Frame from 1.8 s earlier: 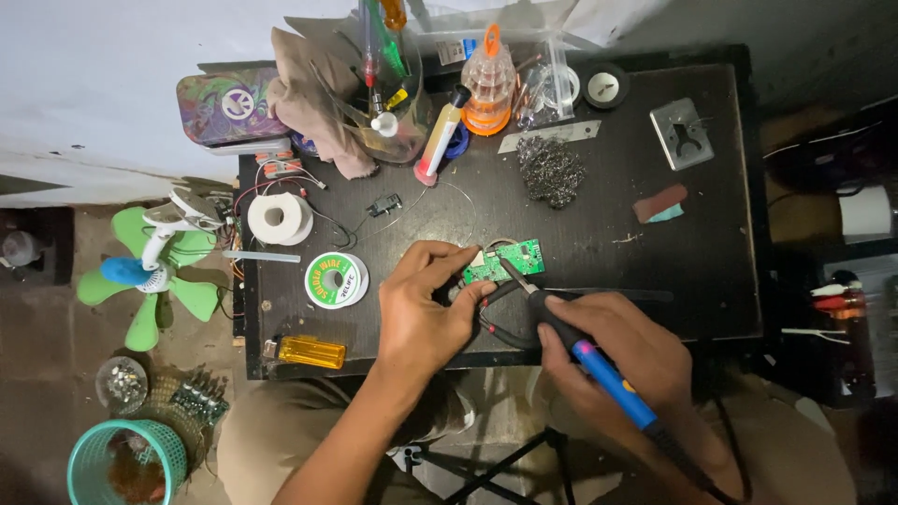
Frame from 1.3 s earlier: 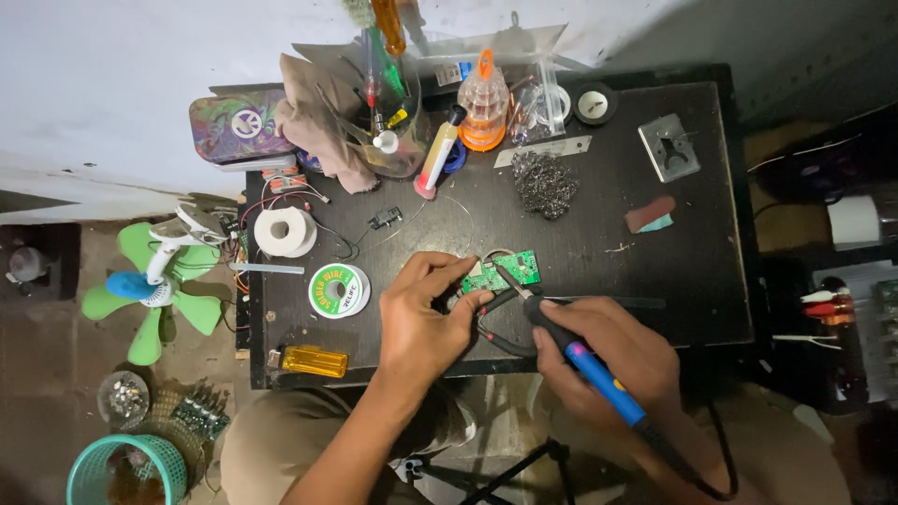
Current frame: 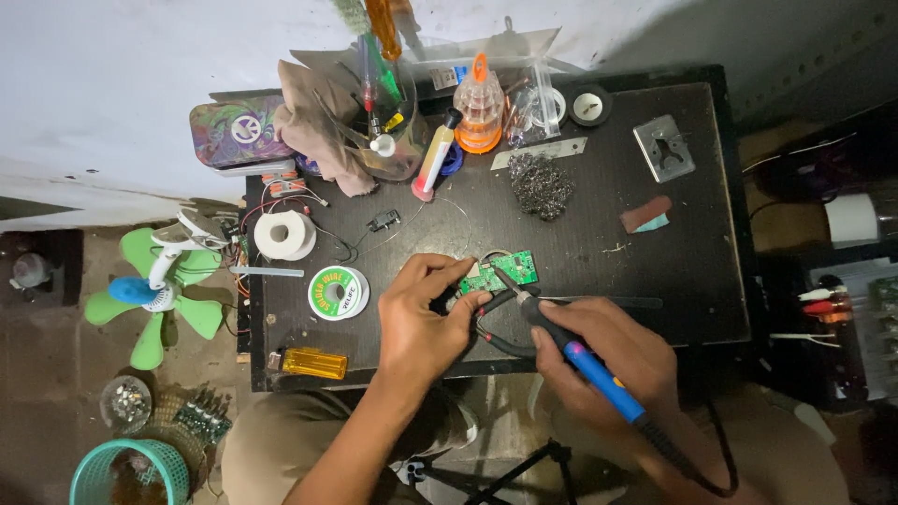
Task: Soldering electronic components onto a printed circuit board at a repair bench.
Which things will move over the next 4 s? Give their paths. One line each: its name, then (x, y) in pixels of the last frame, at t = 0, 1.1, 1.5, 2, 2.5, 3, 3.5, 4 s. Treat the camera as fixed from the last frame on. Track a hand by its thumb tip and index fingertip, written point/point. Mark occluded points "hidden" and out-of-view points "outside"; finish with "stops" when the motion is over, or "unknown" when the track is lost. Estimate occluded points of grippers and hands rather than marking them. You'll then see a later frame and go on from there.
blue-handled soldering iron: (575, 352) (577, 350) (575, 348) (579, 349) (577, 349) (600, 347) (647, 297) (702, 347)
small green circuit board: (497, 274) (498, 273) (497, 273) (497, 273) (497, 274) (497, 273) (520, 281) (569, 350)
left hand: (484, 287)/(472, 260) (485, 289)/(473, 261) (485, 288)/(473, 261) (486, 288)/(473, 262) (484, 287)/(473, 261) (487, 289)/(472, 259) (505, 311)/(478, 275) (552, 389)/(515, 325)
right hand: (536, 334)/(541, 311) (536, 336)/(541, 309) (535, 333)/(542, 308) (538, 335)/(544, 310) (538, 331)/(543, 310) (555, 325)/(561, 304) (577, 294)/(620, 229) (616, 377)/(690, 274)

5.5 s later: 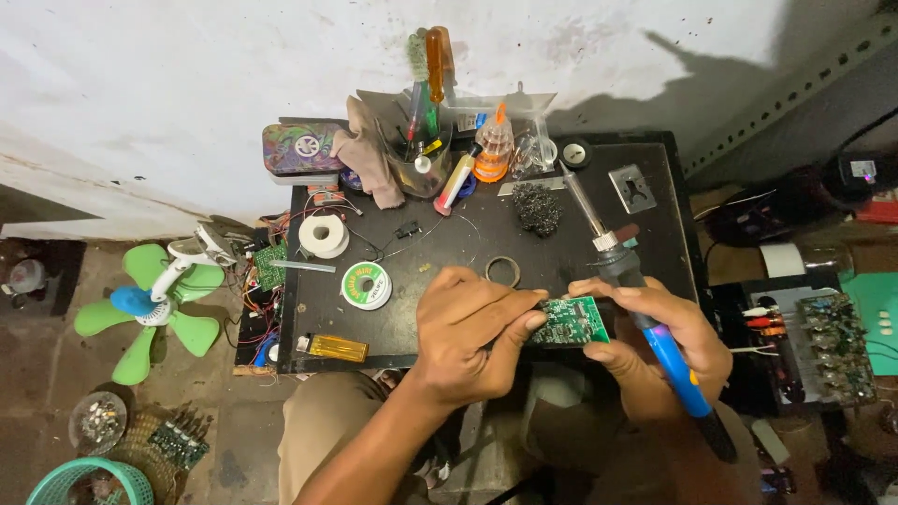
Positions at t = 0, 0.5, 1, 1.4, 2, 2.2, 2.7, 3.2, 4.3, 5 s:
blue-handled soldering iron: (647, 320) (650, 304) (649, 307) (657, 309) (653, 310) (710, 307) (724, 412) (689, 390) (677, 401) (675, 400)
small green circuit board: (567, 321) (577, 316) (576, 320) (578, 317) (569, 310) (558, 287) (560, 283) (565, 288) stops
left hand: (540, 310)/(541, 301) (544, 317)/(538, 303) (545, 321)/(538, 305) (545, 312)/(544, 293) (540, 306)/(537, 286) (527, 289)/(522, 270) (527, 289)/(526, 268) stops
right hand: (582, 347)/(621, 295) (609, 340)/(627, 280) (607, 347)/(621, 284) (603, 353)/(627, 291) (594, 343)/(625, 278) (672, 311)/(705, 258) (697, 366)/(656, 367) (661, 384)/(662, 345) (640, 389)/(664, 361) (637, 379)/(649, 355)

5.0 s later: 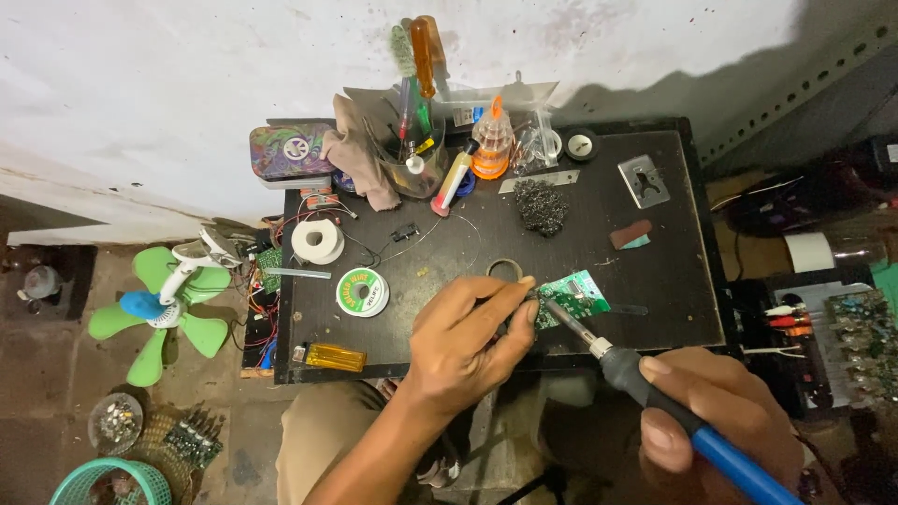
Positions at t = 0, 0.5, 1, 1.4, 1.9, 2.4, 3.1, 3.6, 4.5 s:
blue-handled soldering iron: (690, 425) (691, 424) (693, 426) (692, 425) (726, 437) (714, 323) (717, 307) (739, 318) (748, 324)
small green circuit board: (570, 300) (570, 299) (571, 300) (573, 301) (559, 296) (537, 274) (610, 336) (614, 343) (617, 345)
left hand: (532, 307)/(527, 283) (532, 305)/(527, 285) (533, 305)/(529, 285) (534, 307)/(532, 284) (521, 299)/(522, 278) (508, 278)/(513, 260) (562, 384)/(561, 304) (554, 379)/(550, 297) (556, 382)/(553, 299)
right hand: (648, 401)/(661, 374) (645, 406)/(658, 369) (648, 418)/(659, 369) (645, 400)/(661, 371) (686, 441)/(700, 370) (682, 312)/(699, 264) (693, 321)/(695, 249) (693, 352)/(722, 265) (695, 355)/(736, 271)

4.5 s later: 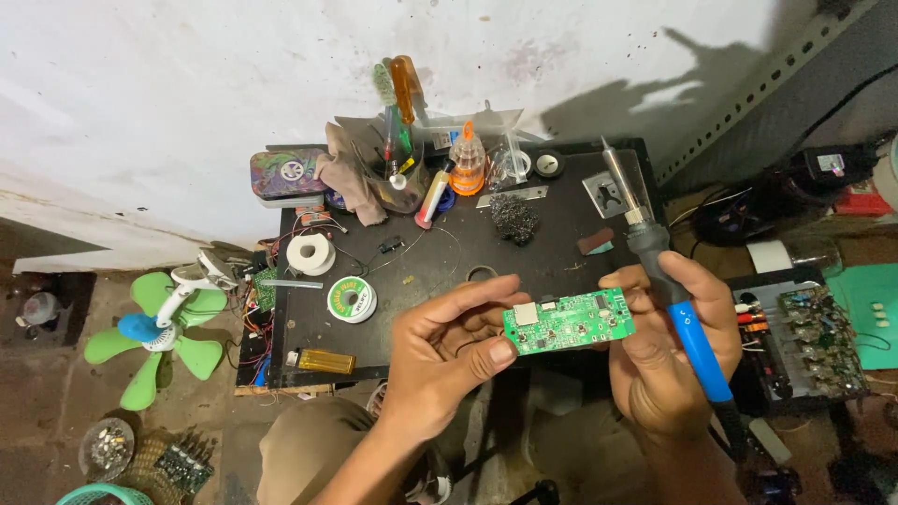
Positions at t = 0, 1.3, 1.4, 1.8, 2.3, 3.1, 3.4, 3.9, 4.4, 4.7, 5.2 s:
blue-handled soldering iron: (675, 299) (656, 289) (657, 289) (660, 290) (646, 307) (651, 289) (657, 282) (639, 274) (627, 276) (634, 276) (636, 274)
small green circuit board: (567, 321) (558, 325) (560, 325) (561, 325) (553, 324) (563, 301) (566, 290) (544, 295) (537, 295) (539, 294) (535, 286)
left hand: (512, 350)/(511, 284) (530, 368)/(525, 294) (535, 368)/(534, 306) (533, 361)/(540, 322) (533, 331)/(529, 313) (560, 340)/(547, 279) (546, 313)/(562, 291) (521, 301)/(547, 291) (512, 300)/(529, 297) (508, 299)/(528, 294) (510, 300)/(518, 284)
right hand: (633, 327)/(666, 257) (606, 303)/(642, 248) (607, 304)/(644, 248) (609, 304)/(644, 250) (587, 305)/(622, 264) (592, 285)/(628, 240) (596, 280)/(629, 236) (577, 284)/(610, 229) (566, 287)/(603, 235) (573, 285)/(610, 234) (575, 287)/(612, 233)

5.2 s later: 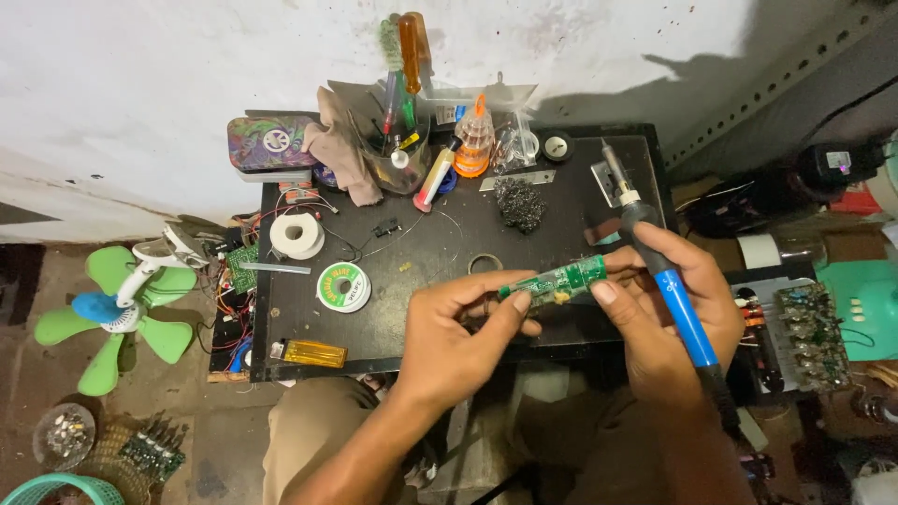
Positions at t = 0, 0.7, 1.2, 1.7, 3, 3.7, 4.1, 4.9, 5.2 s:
blue-handled soldering iron: (666, 275) (677, 278) (654, 283) (631, 289) (632, 291) (630, 289) (638, 292) (711, 352) (747, 356)
small green circuit board: (554, 283) (571, 296) (541, 290) (518, 301) (533, 310) (523, 306) (516, 304) (490, 287) (497, 289)
left hand: (529, 298)/(536, 281) (520, 311)/(544, 291) (535, 303)/(533, 267) (536, 306)/(543, 281) (537, 313)/(549, 299) (539, 307)/(543, 293) (536, 307)/(539, 286) (510, 285)/(507, 267) (490, 297)/(510, 292)
right hand: (599, 286)/(640, 228) (608, 284)/(653, 234) (586, 295)/(626, 237) (563, 308)/(597, 248) (563, 307)/(602, 250) (563, 310)/(600, 248) (577, 302)/(609, 245) (667, 330)/(675, 300) (703, 331)/(717, 299)

